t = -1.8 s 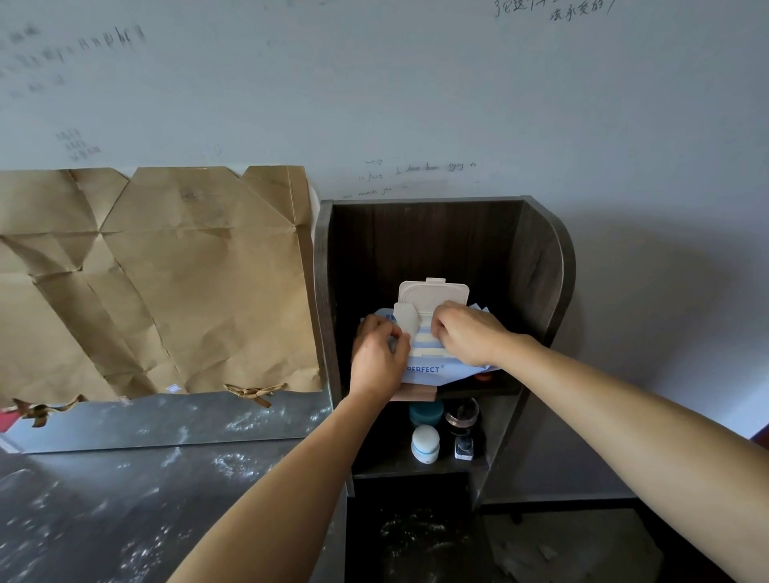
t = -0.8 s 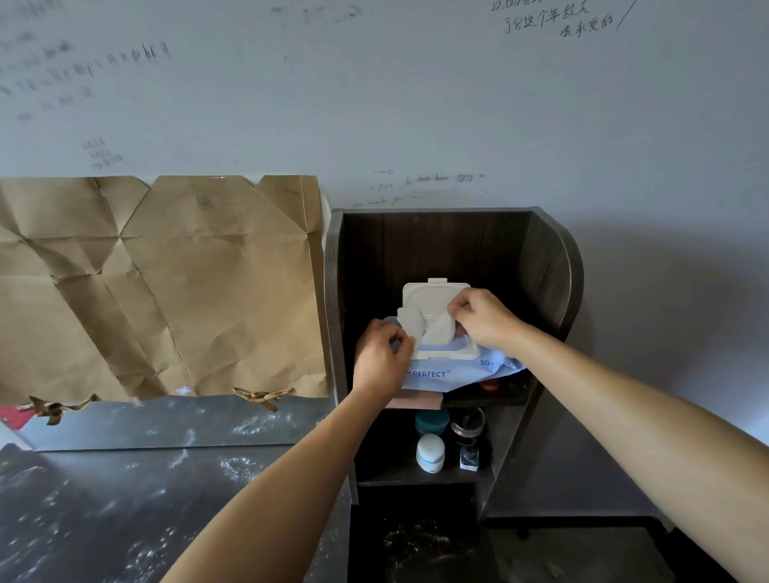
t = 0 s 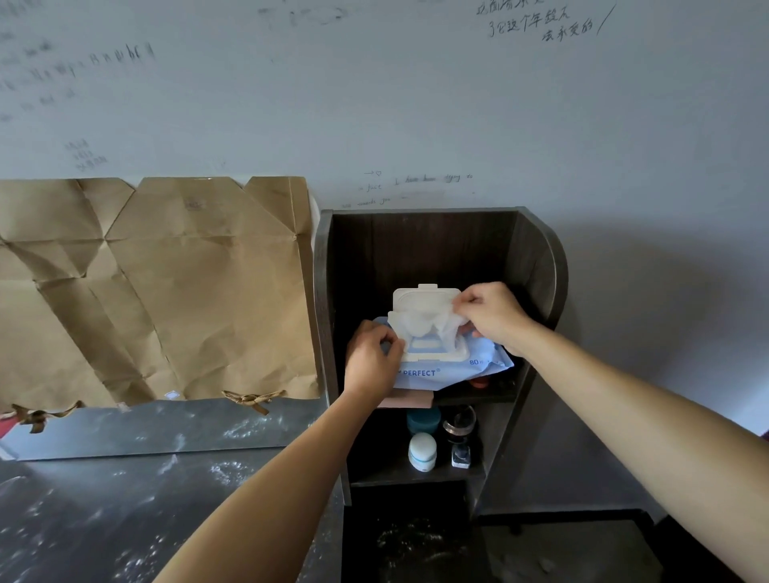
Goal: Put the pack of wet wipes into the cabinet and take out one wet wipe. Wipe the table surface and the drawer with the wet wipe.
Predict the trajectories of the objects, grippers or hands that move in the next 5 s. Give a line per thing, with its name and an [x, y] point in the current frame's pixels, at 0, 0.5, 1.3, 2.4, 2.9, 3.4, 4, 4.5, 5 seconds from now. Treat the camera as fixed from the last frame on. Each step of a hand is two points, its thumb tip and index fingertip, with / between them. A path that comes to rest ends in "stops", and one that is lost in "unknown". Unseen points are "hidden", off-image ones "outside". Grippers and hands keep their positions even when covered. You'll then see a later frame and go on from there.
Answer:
white wet wipe: [433, 321] [460, 285] [487, 336] [396, 492] outside outside outside outside outside
left hand: [399, 339]/[395, 347] [400, 338]/[404, 331] [409, 354]/[420, 342] [369, 470]/[369, 456] outside outside outside outside outside
right hand: [457, 308]/[451, 309] [471, 285]/[476, 297] [501, 334]/[494, 327] [408, 452]/[414, 468] outside outside outside outside outside

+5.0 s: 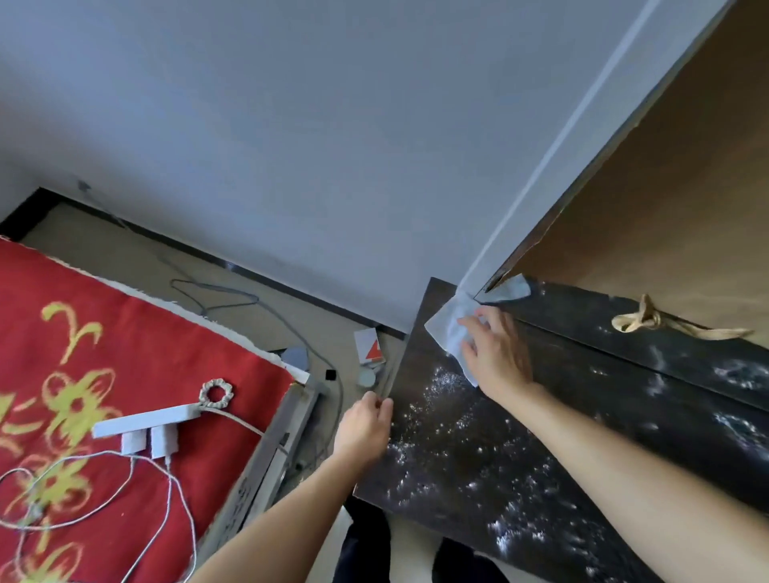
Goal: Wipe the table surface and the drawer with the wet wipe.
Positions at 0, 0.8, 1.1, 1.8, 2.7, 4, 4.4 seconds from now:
white wet wipe: [457, 328] [438, 299] [445, 305] [489, 330] [438, 346] [510, 384] [455, 414]
left hand: [386, 397]/[381, 411] [385, 395]/[387, 410] [387, 395]/[388, 413] [358, 414]/[374, 439] [354, 426]/[364, 461] [416, 341]/[404, 361] [421, 340]/[403, 359]
right hand: [468, 346]/[461, 326] [427, 322]/[415, 293] [428, 328]/[422, 299] [485, 331]/[482, 318] [435, 343]/[429, 338] [492, 403]/[494, 401] [447, 427]/[447, 418]

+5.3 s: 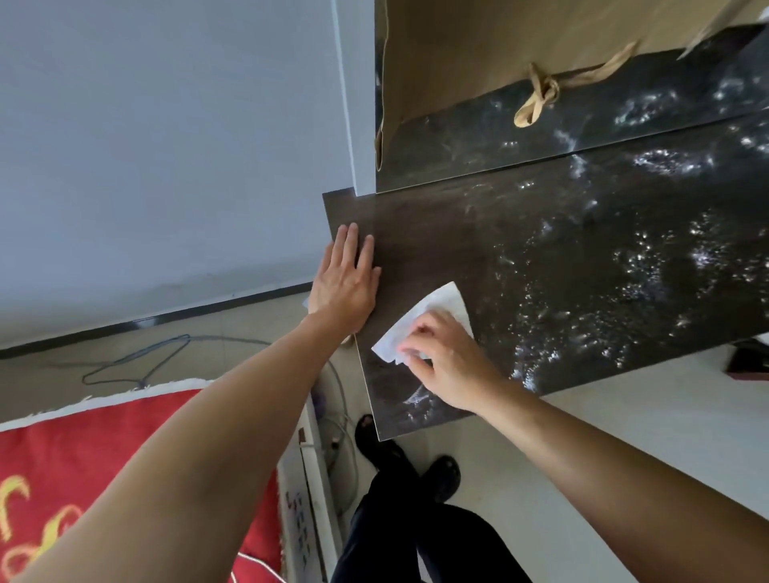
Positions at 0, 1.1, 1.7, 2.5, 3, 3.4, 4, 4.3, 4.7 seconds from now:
white wet wipe: [421, 325] [437, 388] [541, 374] [536, 295] [495, 288] [486, 263] [517, 190] [436, 198] [465, 184]
left hand: [374, 265]/[365, 235] [383, 287]/[372, 254] [398, 291]/[376, 261] [397, 295]/[378, 267] [397, 296]/[378, 268] [396, 296]/[378, 270] [398, 295]/[379, 269] [397, 294]/[378, 268] [392, 292]/[379, 268]
right hand: [410, 355]/[407, 360] [435, 413]/[416, 413] [536, 394]/[524, 367] [539, 300]/[535, 298] [491, 294]/[490, 295] [486, 271]/[484, 273] [508, 203]/[500, 192] [433, 213]/[426, 203] [455, 190]/[448, 185]

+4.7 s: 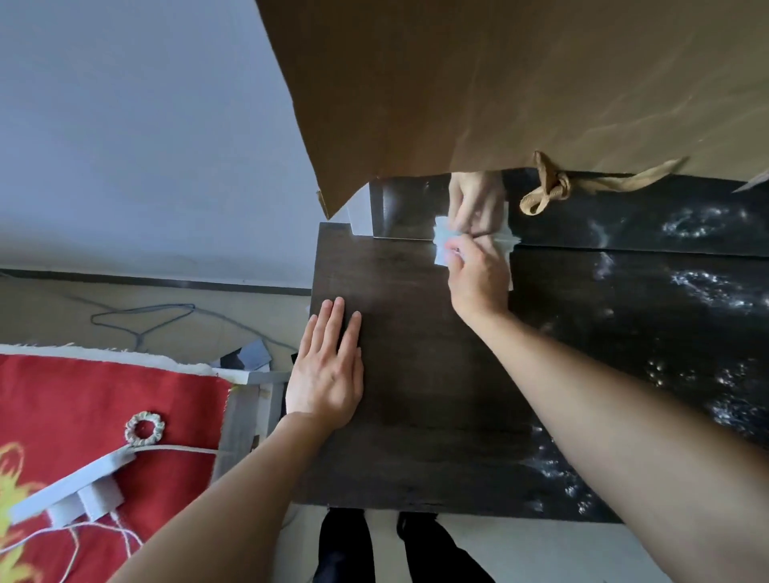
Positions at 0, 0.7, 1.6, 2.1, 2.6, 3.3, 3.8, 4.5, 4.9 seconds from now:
white wet wipe: [469, 252] [375, 452] [552, 481] [599, 385] [583, 353] [600, 280] [625, 263] [605, 276] [585, 308]
left hand: [353, 347]/[351, 315] [280, 436]/[288, 417] [393, 432]/[388, 405] [402, 423]/[385, 390] [407, 424]/[386, 388] [406, 423]/[387, 387] [407, 419]/[388, 383] stops
right hand: [455, 255]/[451, 248] [352, 482]/[340, 468] [545, 504]/[529, 480] [590, 402]/[582, 377] [573, 370]/[563, 345] [601, 316]/[584, 290] [611, 267]/[602, 257] [594, 290]/[595, 283] [578, 318]/[595, 303]

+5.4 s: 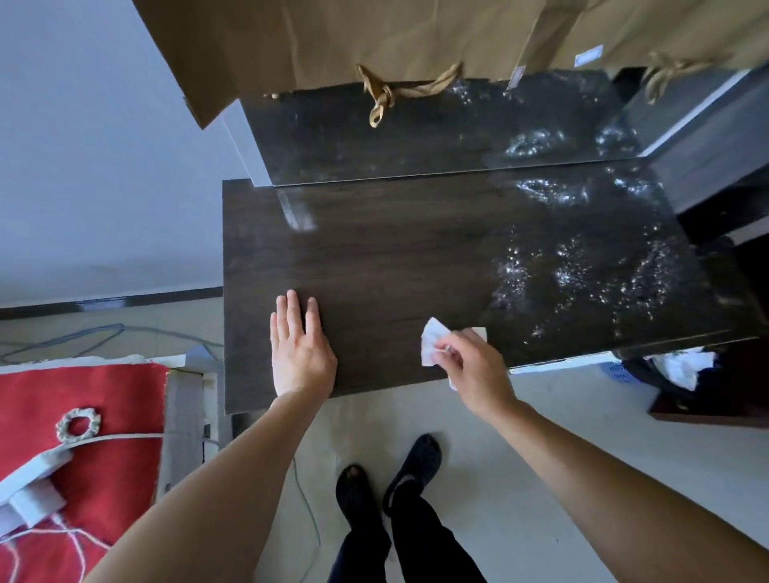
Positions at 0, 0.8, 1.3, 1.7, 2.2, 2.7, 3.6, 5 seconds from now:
white wet wipe: [443, 343] [474, 353] [505, 330] [517, 291] [497, 280] [472, 280] [525, 334] [586, 209]
left hand: [315, 332]/[306, 303] [394, 323]/[388, 295] [400, 317]/[384, 293] [403, 314]/[387, 292] [405, 311]/[386, 291] [402, 311]/[386, 292] [403, 315]/[385, 293] [457, 273]/[439, 255]
right hand: [439, 353]/[441, 349] [466, 364]/[470, 370] [510, 336]/[510, 324] [520, 307]/[514, 277] [497, 299]/[494, 266] [475, 300]/[465, 268] [525, 349]/[519, 319] [576, 232]/[568, 210]

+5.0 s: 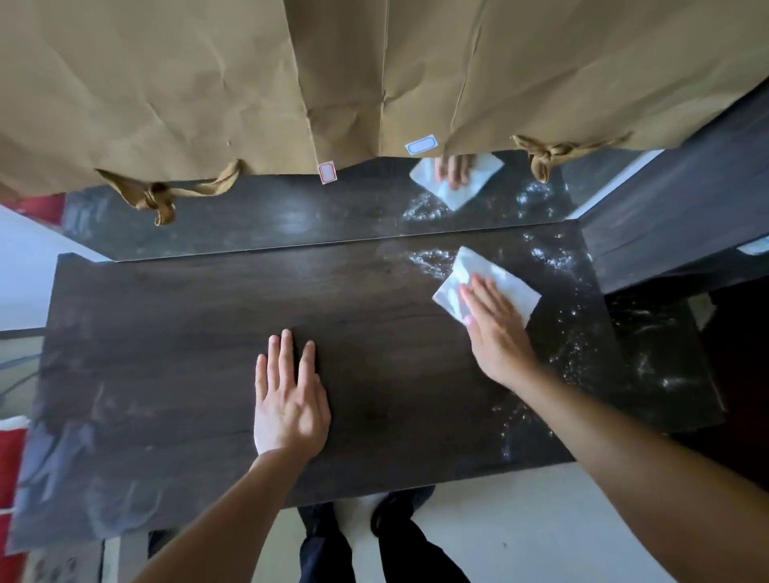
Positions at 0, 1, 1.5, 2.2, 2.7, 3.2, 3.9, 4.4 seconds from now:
white wet wipe: [485, 290] [407, 262] [391, 270] [424, 283] [490, 420] [572, 413] [588, 410] [593, 354]
left hand: [311, 376]/[303, 346] [311, 376]/[304, 345] [310, 376]/[303, 345] [309, 374]/[302, 345] [312, 381]/[303, 348] [401, 398]/[398, 361] [412, 395]/[403, 357] [415, 387]/[407, 351]
right hand: [473, 317]/[467, 288] [402, 283]/[389, 255] [400, 277]/[404, 280] [429, 312]/[408, 281] [496, 459]/[485, 414] [565, 435]/[565, 416] [568, 432]/[566, 398] [578, 376]/[577, 343]

